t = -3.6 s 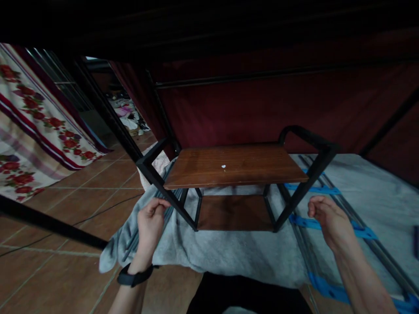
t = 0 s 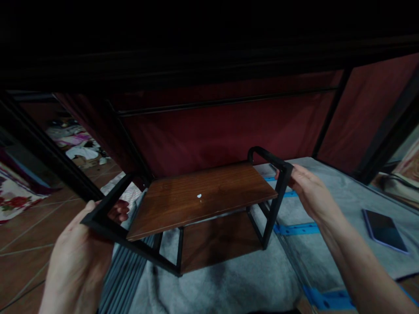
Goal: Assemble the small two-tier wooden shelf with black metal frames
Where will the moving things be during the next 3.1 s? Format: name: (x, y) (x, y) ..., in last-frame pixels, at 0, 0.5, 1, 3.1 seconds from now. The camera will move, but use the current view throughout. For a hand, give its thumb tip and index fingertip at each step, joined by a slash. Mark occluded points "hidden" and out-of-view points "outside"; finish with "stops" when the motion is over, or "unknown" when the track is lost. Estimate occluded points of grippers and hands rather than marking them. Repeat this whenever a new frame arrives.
left hand: (105, 203)/(118, 200) (119, 192)/(134, 189) (122, 192)/(133, 186) unknown
right hand: (285, 168)/(280, 173) (273, 153)/(261, 162) (270, 151)/(259, 161) unknown

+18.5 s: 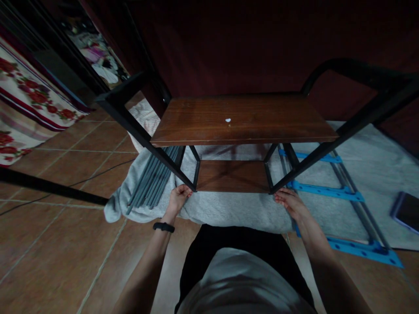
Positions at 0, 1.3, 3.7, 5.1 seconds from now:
left hand: (194, 189)/(191, 192) (194, 190)/(190, 192) (198, 162)/(197, 162) (196, 162)/(197, 163)
right hand: (274, 193)/(276, 191) (273, 190)/(276, 193) (266, 162)/(268, 165) unknown

